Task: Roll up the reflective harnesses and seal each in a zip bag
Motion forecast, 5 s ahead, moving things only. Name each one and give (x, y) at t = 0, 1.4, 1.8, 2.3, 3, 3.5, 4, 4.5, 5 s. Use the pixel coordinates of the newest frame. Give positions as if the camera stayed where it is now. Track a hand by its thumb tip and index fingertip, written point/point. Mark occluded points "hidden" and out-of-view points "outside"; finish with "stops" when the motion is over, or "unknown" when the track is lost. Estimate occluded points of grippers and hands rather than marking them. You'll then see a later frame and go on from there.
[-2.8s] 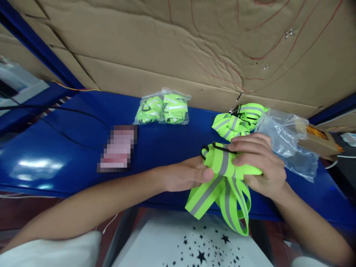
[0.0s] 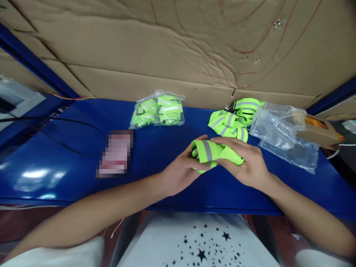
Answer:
neon green reflective harness: (214, 154) (211, 161) (209, 159) (210, 154) (213, 152) (208, 144) (200, 138) (210, 150) (208, 149)
clear zip bag: (274, 128) (274, 128) (274, 128) (279, 124) (228, 119) (227, 118) (227, 122) (236, 138) (236, 136)
left hand: (213, 168)/(210, 140) (217, 168)/(223, 154) (222, 183)/(222, 154) (213, 162)/(213, 148) (213, 162)/(212, 144) (208, 153)/(206, 138) (203, 140)/(200, 131) (212, 161)/(212, 145) (205, 160)/(210, 140)
right hand: (218, 159)/(213, 142) (205, 190)/(192, 171) (198, 199)/(198, 161) (249, 123)/(246, 116) (233, 151)/(229, 149) (232, 144)/(235, 147) (217, 152)/(217, 154) (225, 143)/(225, 141) (223, 149)/(217, 140)

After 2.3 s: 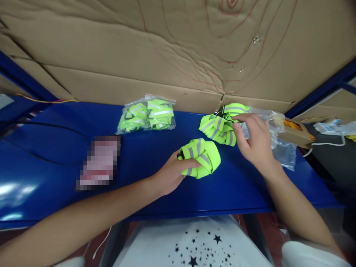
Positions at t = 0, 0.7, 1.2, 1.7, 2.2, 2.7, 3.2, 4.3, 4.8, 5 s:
neon green reflective harness: (201, 157) (203, 156) (198, 147) (191, 142) (201, 153) (199, 153) (200, 155) (216, 145) (207, 155) (210, 146)
clear zip bag: (261, 128) (217, 123) (216, 122) (216, 126) (225, 141) (225, 139) (227, 143) (236, 106) (203, 118) (196, 110)
left hand: (204, 165)/(204, 151) (203, 165)/(203, 148) (199, 156)/(197, 141) (194, 144)/(190, 135) (203, 164)/(202, 149) (196, 163)/(200, 143) (200, 164)/(203, 141) unknown
right hand: (236, 127)/(233, 120) (222, 153)/(219, 152) (221, 147)/(224, 149) (208, 154)/(207, 157) (215, 146)/(215, 144) (213, 152)/(207, 144) (213, 152)/(205, 147) (211, 155)/(208, 133) (206, 157)/(195, 147) (208, 150)/(198, 143)

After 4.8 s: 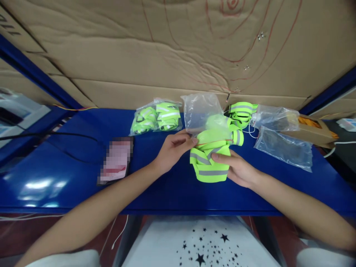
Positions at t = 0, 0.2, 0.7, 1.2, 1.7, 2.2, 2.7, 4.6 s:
neon green reflective harness: (211, 154) (215, 146) (210, 149) (209, 148) (197, 140) (196, 133) (191, 126) (193, 179)
clear zip bag: (206, 119) (200, 111) (186, 125) (189, 119) (183, 125) (182, 119) (190, 125) (192, 174)
left hand: (199, 140)/(188, 151) (195, 139)/(186, 132) (209, 154)/(206, 133) (211, 157)/(204, 131) (208, 156)/(201, 136) (208, 148)/(198, 128) (210, 151)/(213, 145) (187, 140)/(197, 150)
right hand: (210, 156)/(200, 146) (212, 150)/(204, 142) (208, 149)/(209, 139) (213, 152)/(208, 136) (215, 149)/(210, 144) (209, 153)/(209, 145) (220, 150)/(206, 149) (215, 150)/(215, 153)

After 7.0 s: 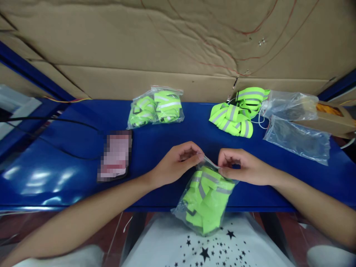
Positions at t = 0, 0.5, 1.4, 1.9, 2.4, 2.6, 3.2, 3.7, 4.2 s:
neon green reflective harness: (206, 200) (206, 199) (204, 202) (202, 207) (201, 200) (203, 195) (201, 195) (196, 156) (185, 123)
clear zip bag: (205, 196) (205, 196) (203, 199) (201, 203) (199, 196) (202, 191) (200, 191) (196, 152) (185, 121)
left hand: (206, 156)/(203, 159) (204, 157)/(201, 160) (204, 164)/(203, 165) (204, 167)/(205, 167) (204, 157)/(199, 156) (203, 152)/(199, 154) (202, 150)/(198, 153) (180, 126)/(177, 128) (183, 138)/(182, 120)
right hand: (218, 171)/(224, 171) (216, 167)/(217, 168) (211, 167)/(213, 168) (210, 169)/(210, 168) (214, 162)/(214, 162) (216, 159)/(216, 159) (221, 154)/(217, 154) (225, 152)/(222, 147) (204, 143)/(198, 130)

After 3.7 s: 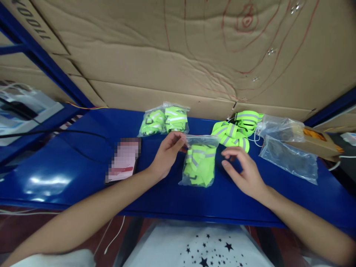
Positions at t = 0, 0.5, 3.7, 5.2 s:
neon green reflective harness: (200, 165) (195, 135) (197, 128) (197, 128)
clear zip bag: (200, 161) (195, 134) (197, 127) (197, 127)
neon green reflective harness: (230, 136) (230, 136) (224, 149) (241, 148)
left hand: (188, 138)/(184, 140) (190, 148)/(190, 134) (223, 183)/(233, 167) (211, 177)/(213, 173)
right hand: (224, 164)/(222, 159) (205, 155)/(201, 142) (220, 123)/(220, 132) (264, 108)/(271, 101)

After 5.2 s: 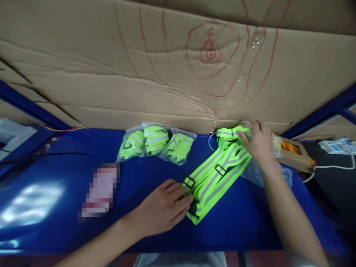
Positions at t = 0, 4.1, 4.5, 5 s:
neon green reflective harness: (217, 174) (201, 190) (186, 189) (186, 186)
left hand: (186, 208)/(189, 202) (186, 178)/(191, 170) (190, 189)/(188, 182) (189, 184)/(188, 180)
right hand: (241, 130)/(248, 121) (287, 206)/(280, 194) (213, 177)/(197, 167) (208, 176)/(195, 165)

